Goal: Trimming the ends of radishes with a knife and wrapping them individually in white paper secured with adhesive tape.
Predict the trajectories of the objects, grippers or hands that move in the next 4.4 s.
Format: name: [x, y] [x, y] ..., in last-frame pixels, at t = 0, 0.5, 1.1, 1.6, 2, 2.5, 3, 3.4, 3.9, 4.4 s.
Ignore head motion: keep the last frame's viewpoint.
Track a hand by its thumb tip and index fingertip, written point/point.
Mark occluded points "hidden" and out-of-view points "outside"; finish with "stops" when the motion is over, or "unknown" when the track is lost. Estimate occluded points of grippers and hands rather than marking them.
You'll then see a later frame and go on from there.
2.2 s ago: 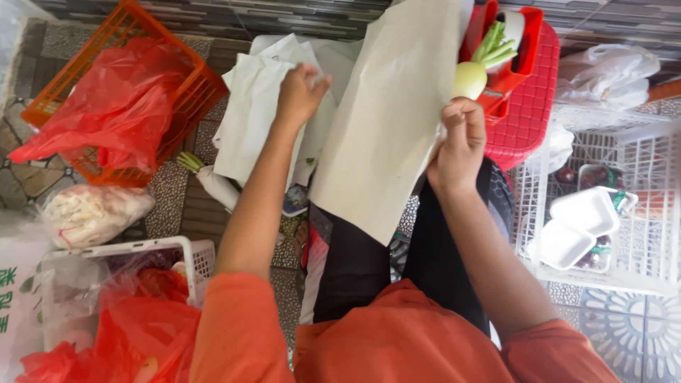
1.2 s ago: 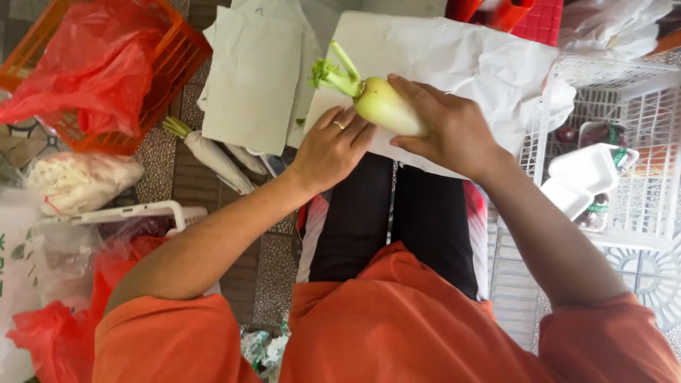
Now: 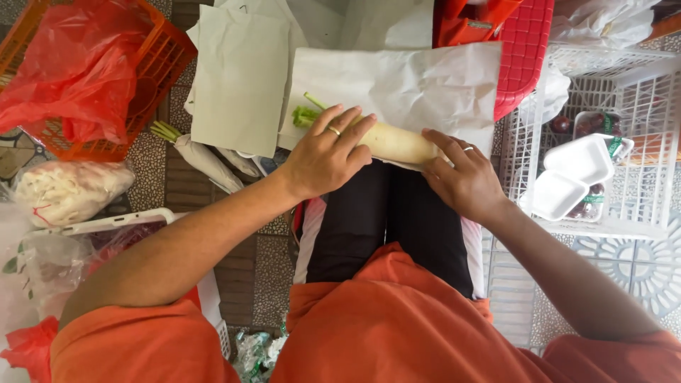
white radish with green stalks: [388, 143] [380, 150] [368, 144] [370, 152] [363, 154] [367, 153] [362, 153] [355, 160] [346, 161] [341, 162]
white wrapping paper sheet: [394, 106] [390, 116] [383, 118] [384, 123] [390, 130] [391, 130] [386, 133] [384, 135] [372, 134] [364, 136]
left hand: [378, 151]/[356, 147] [377, 158]/[353, 151] [354, 114]/[329, 113] [371, 163]/[371, 149] [361, 158]/[365, 146] [357, 166]/[346, 159] [351, 146]/[361, 132] [348, 162]/[362, 134] [334, 156]/[342, 138] [323, 183]/[323, 153]
right hand: [422, 167]/[432, 167] [435, 179]/[450, 172] [444, 169]/[455, 169] [447, 174]/[458, 173] [460, 179]/[467, 177] [465, 163]/[470, 141] [364, 180]/[361, 156] [361, 171]/[358, 149] [350, 176]/[346, 148] [357, 182]/[342, 140]

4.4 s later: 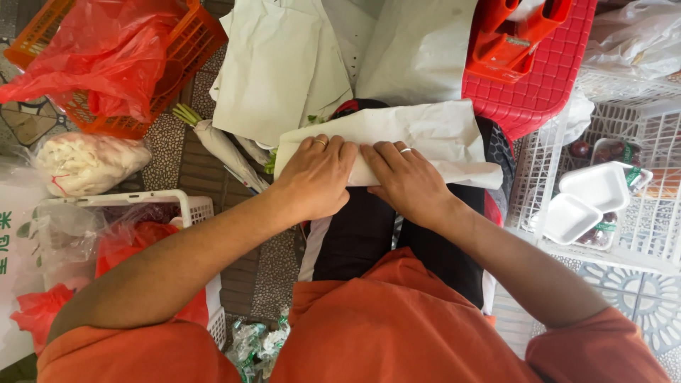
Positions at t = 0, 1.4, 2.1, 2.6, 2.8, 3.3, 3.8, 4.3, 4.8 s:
white radish with green stalks: [360, 167] [346, 165] [361, 71] [385, 96] [379, 109] [455, 53] [471, 55] [459, 55] [490, 35]
white wrapping paper sheet: [385, 144] [364, 161] [363, 76] [385, 102] [379, 112] [452, 58] [465, 62] [452, 68] [481, 46]
left hand: [339, 186]/[342, 157] [336, 170]/[343, 146] [380, 150]/[409, 83] [428, 106]/[385, 57] [405, 147]/[404, 97] [399, 157]/[390, 91] [409, 156]/[393, 125] [396, 192]/[404, 177] [353, 160]/[388, 136]
right hand: [373, 188]/[364, 145] [371, 176]/[362, 140] [361, 140]/[375, 111] [364, 141]/[398, 124] [348, 153]/[392, 107] [387, 113]/[421, 88] [478, 120]/[461, 30] [451, 112]/[407, 73] [467, 62]/[446, 35]

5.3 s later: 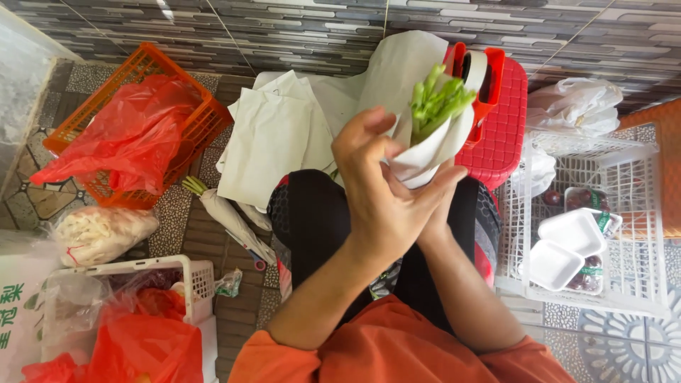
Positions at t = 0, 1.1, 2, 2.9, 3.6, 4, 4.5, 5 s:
white radish with green stalks: [428, 149] [408, 195] [416, 153] [395, 119] [402, 136] [403, 137] [394, 137] [404, 148]
white wrapping paper sheet: [428, 160] [414, 215] [415, 161] [395, 116] [404, 145] [405, 144] [400, 137] [405, 156]
left hand: [460, 169]/[400, 144] [393, 163]/[416, 151] [394, 115]/[398, 116] [426, 130]/[430, 138] [412, 134]/[404, 121] [433, 152]/[407, 137] [417, 131]/[432, 126] [397, 143]/[409, 122]
right hand: [397, 168]/[428, 119] [375, 209]/[408, 167] [375, 173]/[416, 153] [379, 149]/[405, 132] [369, 155]/[414, 128] [372, 154]/[419, 122] [382, 152]/[416, 126] [371, 164]/[425, 114]

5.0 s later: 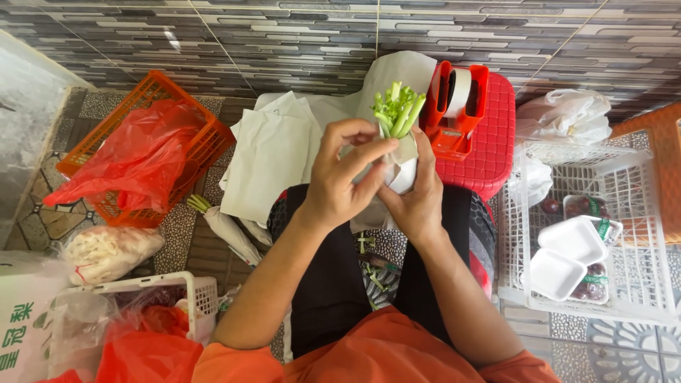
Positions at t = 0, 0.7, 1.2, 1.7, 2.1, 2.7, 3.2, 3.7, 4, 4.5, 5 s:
white radish with green stalks: [396, 162] [399, 133] [420, 134] [423, 134] [413, 139] [416, 146] [440, 142] [420, 142] [427, 190] [437, 222] [434, 242]
white wrapping paper sheet: [397, 170] [398, 137] [419, 138] [421, 138] [411, 144] [413, 153] [434, 147] [413, 145] [422, 189] [429, 220] [420, 239]
left hand: [388, 157]/[398, 138] [449, 123]/[416, 103] [427, 106]/[418, 120] [428, 124]/[432, 109] [427, 144]/[415, 109] [434, 153]/[424, 108] [450, 212]/[454, 107] [395, 177]/[412, 131] [397, 207]/[422, 167] [431, 249]/[410, 217] [441, 215]/[423, 224]
right hand: [366, 178]/[416, 130] [392, 153]/[416, 123] [387, 152]/[449, 116] [403, 150]/[449, 118] [396, 153]/[443, 118] [388, 174]/[451, 117] [406, 163]/[491, 118] [451, 193]/[508, 96] [437, 216]/[448, 176] [454, 256]/[448, 230] [465, 272]/[454, 255]

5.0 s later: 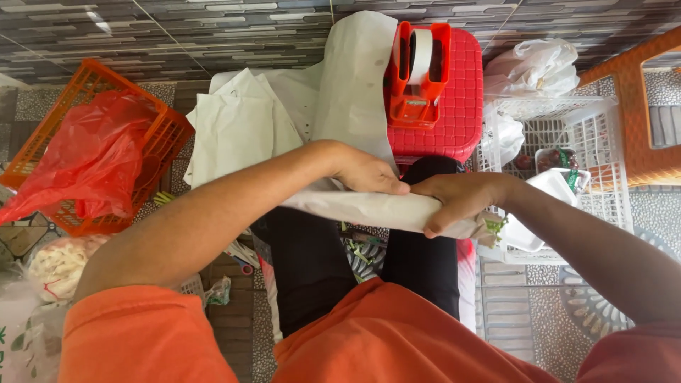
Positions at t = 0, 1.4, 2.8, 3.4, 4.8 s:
white radish with green stalks: [402, 211] [459, 124] [519, 158] [420, 134] [425, 134]
white wrapping paper sheet: [388, 210] [446, 106] [503, 154] [404, 128] [409, 128]
left hand: [406, 183]/[391, 194] [412, 109]/[393, 104] [415, 128]/[419, 125] [423, 132]/[419, 134] [403, 144]/[392, 137]
right hand: [434, 235]/[423, 221] [470, 146]/[434, 151] [535, 179]/[513, 154] [427, 152]/[428, 152] [433, 152]/[434, 156]

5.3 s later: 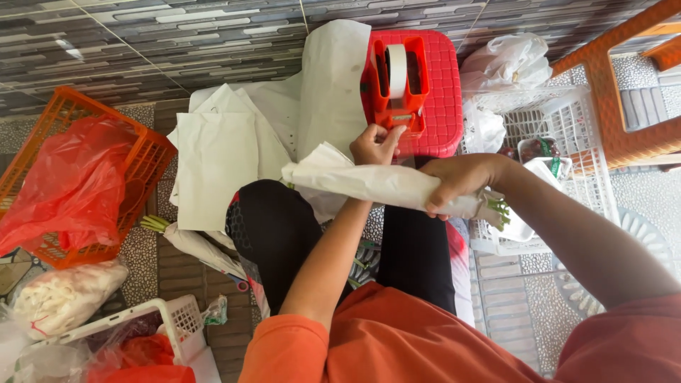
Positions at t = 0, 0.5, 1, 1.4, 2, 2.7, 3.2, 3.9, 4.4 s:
white radish with green stalks: [413, 189] [414, 188] [413, 193] [414, 229] [417, 229] [449, 146] [425, 148] [406, 149] [374, 176]
white wrapping paper sheet: [396, 185] [398, 183] [396, 191] [391, 227] [384, 225] [422, 120] [404, 126] [386, 123] [363, 157]
strip of clear adhesive tape: [400, 115] [399, 112] [401, 121] [408, 193] [415, 200] [425, 169] [423, 174] hidden hidden
left hand: [404, 129]/[389, 141] [407, 118]/[413, 121] [413, 130]/[416, 131] [400, 163]/[407, 154] [408, 190]/[417, 174] [415, 171]/[414, 187] [414, 173]/[413, 187] [394, 167]/[399, 140] [380, 157]/[369, 119]
right hand: [430, 210]/[428, 209] [430, 211]/[430, 209] [437, 216]/[433, 210] [443, 251]/[425, 217] [456, 268]/[428, 171] [467, 204]/[454, 118] [429, 199]/[428, 157] [403, 190]/[417, 147] [391, 213]/[395, 175]

